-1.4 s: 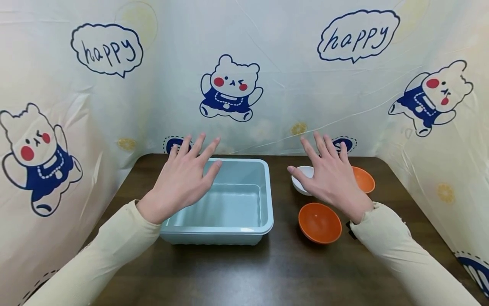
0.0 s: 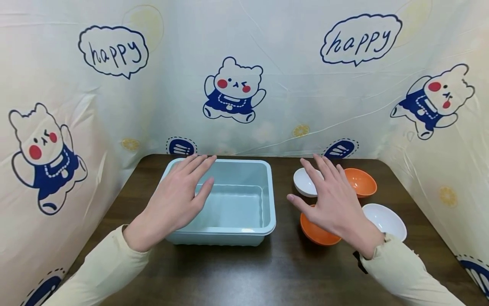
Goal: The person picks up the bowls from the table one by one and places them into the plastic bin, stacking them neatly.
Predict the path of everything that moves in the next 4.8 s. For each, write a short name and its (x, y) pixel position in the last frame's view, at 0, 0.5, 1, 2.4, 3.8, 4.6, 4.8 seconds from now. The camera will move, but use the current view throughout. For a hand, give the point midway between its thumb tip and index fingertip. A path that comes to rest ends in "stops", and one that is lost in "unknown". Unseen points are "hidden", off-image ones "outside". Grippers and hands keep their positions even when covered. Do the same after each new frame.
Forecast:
left hand: (206, 170) (189, 171) (175, 173) (150, 189) stops
right hand: (289, 178) (296, 188) (303, 196) (312, 221) (314, 229) stops

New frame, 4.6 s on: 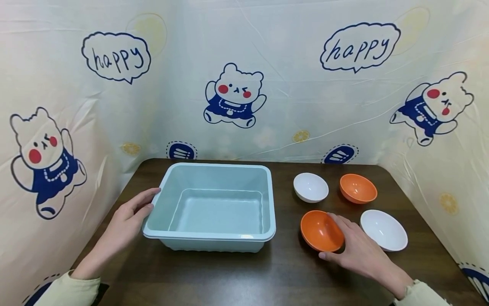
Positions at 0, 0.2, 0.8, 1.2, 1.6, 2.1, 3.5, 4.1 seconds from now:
orange bowl: (322, 231) (322, 231) (323, 232) (323, 231) (324, 231) (324, 232) (322, 224) (318, 220)
right hand: (315, 234) (314, 234) (314, 233) (315, 232) (316, 231) (316, 231) (315, 223) (311, 220)

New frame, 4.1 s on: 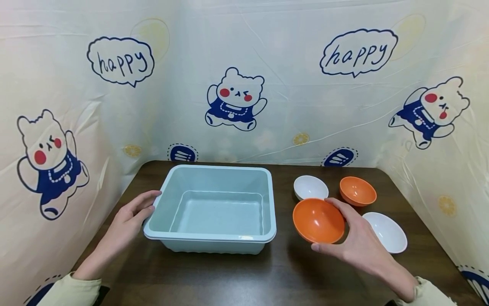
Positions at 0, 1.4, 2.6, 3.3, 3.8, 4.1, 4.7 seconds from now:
orange bowl: (319, 221) (302, 199) (274, 187) (254, 186) (242, 184) (234, 184) (222, 184)
right hand: (311, 221) (294, 200) (266, 188) (246, 187) (233, 185) (225, 185) (214, 185)

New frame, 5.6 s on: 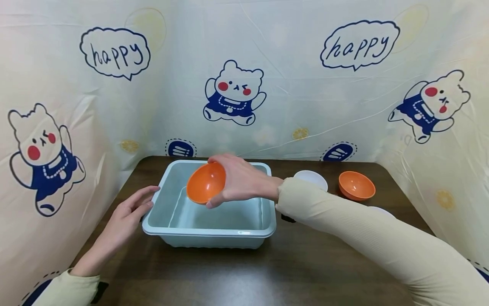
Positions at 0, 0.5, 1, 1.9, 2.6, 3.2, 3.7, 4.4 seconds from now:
orange bowl: (207, 184) (199, 186) (196, 187) (191, 187) (190, 191) (190, 193) (190, 196) (191, 200)
right hand: (199, 183) (193, 185) (189, 185) (184, 187) (183, 190) (185, 194) (185, 199) (185, 201)

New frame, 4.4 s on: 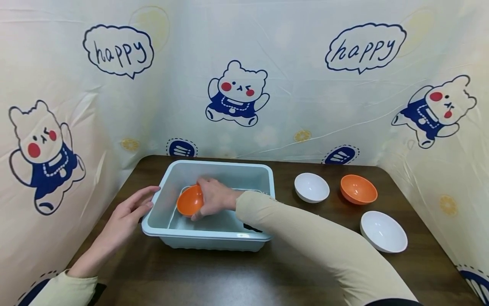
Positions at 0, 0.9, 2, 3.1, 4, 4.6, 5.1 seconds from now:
right hand: (186, 201) (187, 203) (185, 203) (203, 200) (245, 216) (266, 222) (286, 222)

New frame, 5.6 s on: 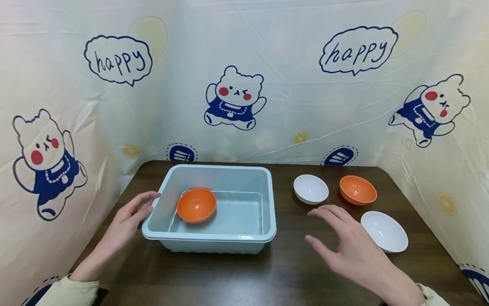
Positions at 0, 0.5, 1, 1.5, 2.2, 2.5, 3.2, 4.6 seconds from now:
right hand: (301, 228) (315, 233) (328, 230) (349, 227) (375, 231) (375, 231) (374, 234) (375, 227)

